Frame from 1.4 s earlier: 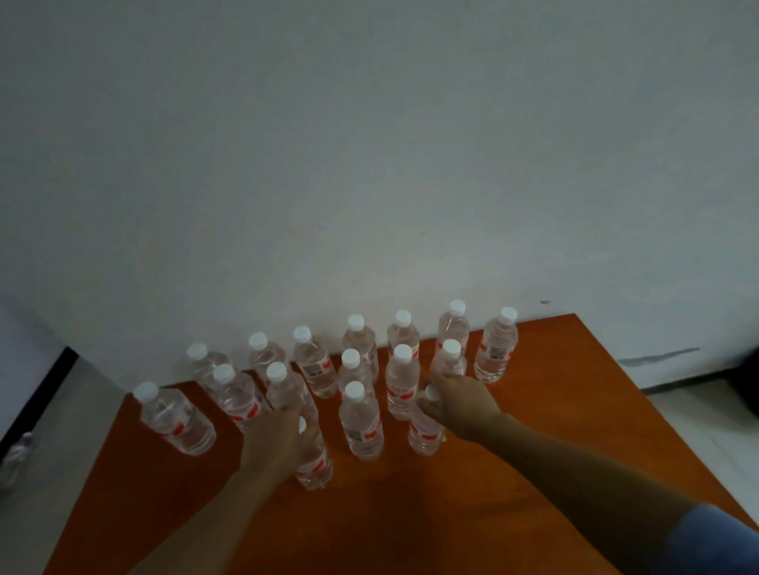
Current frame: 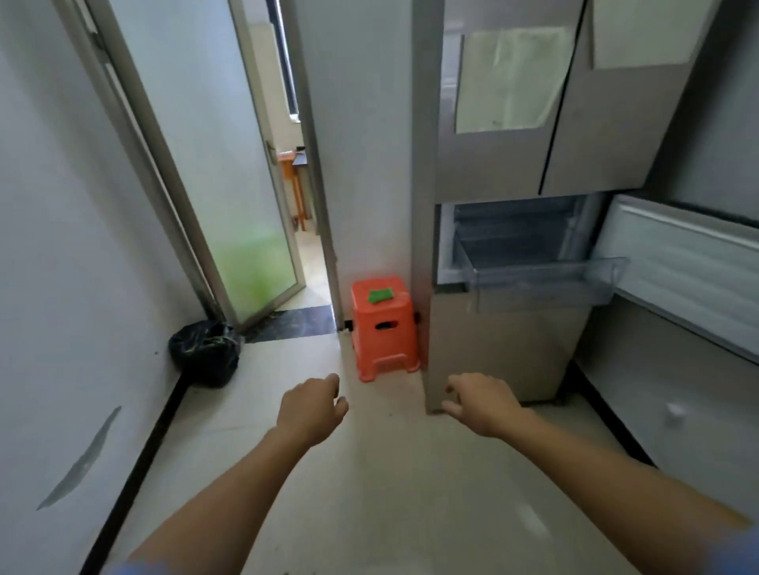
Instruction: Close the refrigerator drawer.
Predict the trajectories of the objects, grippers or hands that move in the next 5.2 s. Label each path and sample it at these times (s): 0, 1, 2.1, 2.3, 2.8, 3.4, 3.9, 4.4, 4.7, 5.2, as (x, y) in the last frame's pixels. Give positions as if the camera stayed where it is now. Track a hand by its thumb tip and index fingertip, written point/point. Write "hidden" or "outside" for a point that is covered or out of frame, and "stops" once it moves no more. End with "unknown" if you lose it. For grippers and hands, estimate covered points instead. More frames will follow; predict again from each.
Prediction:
clear plastic refrigerator drawer: (534, 270) (554, 231) (520, 234) (516, 236) (503, 238) stops
refrigerator compartment door with white lining: (688, 275) (688, 275) (688, 275) (688, 275) (688, 275) (735, 304) (709, 299) (653, 320) (577, 296) (532, 268)
left hand: (346, 393)/(334, 392) (497, 266)/(496, 281) (477, 240)/(482, 237) (476, 243)/(479, 240) (496, 249)/(501, 248) (590, 243)/(585, 247) (757, 231)/(746, 224) (707, 236)/(685, 232) (623, 238)/(614, 247) (504, 226)/(497, 233)
right hand: (442, 401)/(447, 391) (611, 258)/(602, 274) (564, 228)/(559, 232) (557, 225)/(556, 223) (570, 233)/(567, 237) (712, 205)/(707, 203) outside (754, 277)/(751, 282) (651, 265)/(644, 274) (568, 223)/(567, 237)

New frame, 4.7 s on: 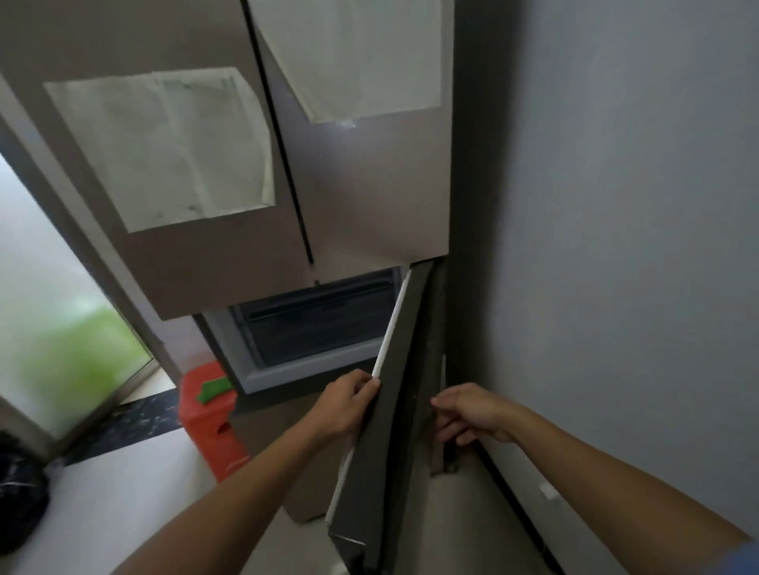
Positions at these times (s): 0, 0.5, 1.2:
refrigerator compartment door with white lining: (389, 409) (306, 362) (314, 330)
left hand: (378, 377)/(378, 383) (222, 371)/(226, 373) (199, 349)/(191, 342)
right hand: (432, 400)/(430, 410) (342, 330)/(354, 341) (306, 321)/(310, 319)

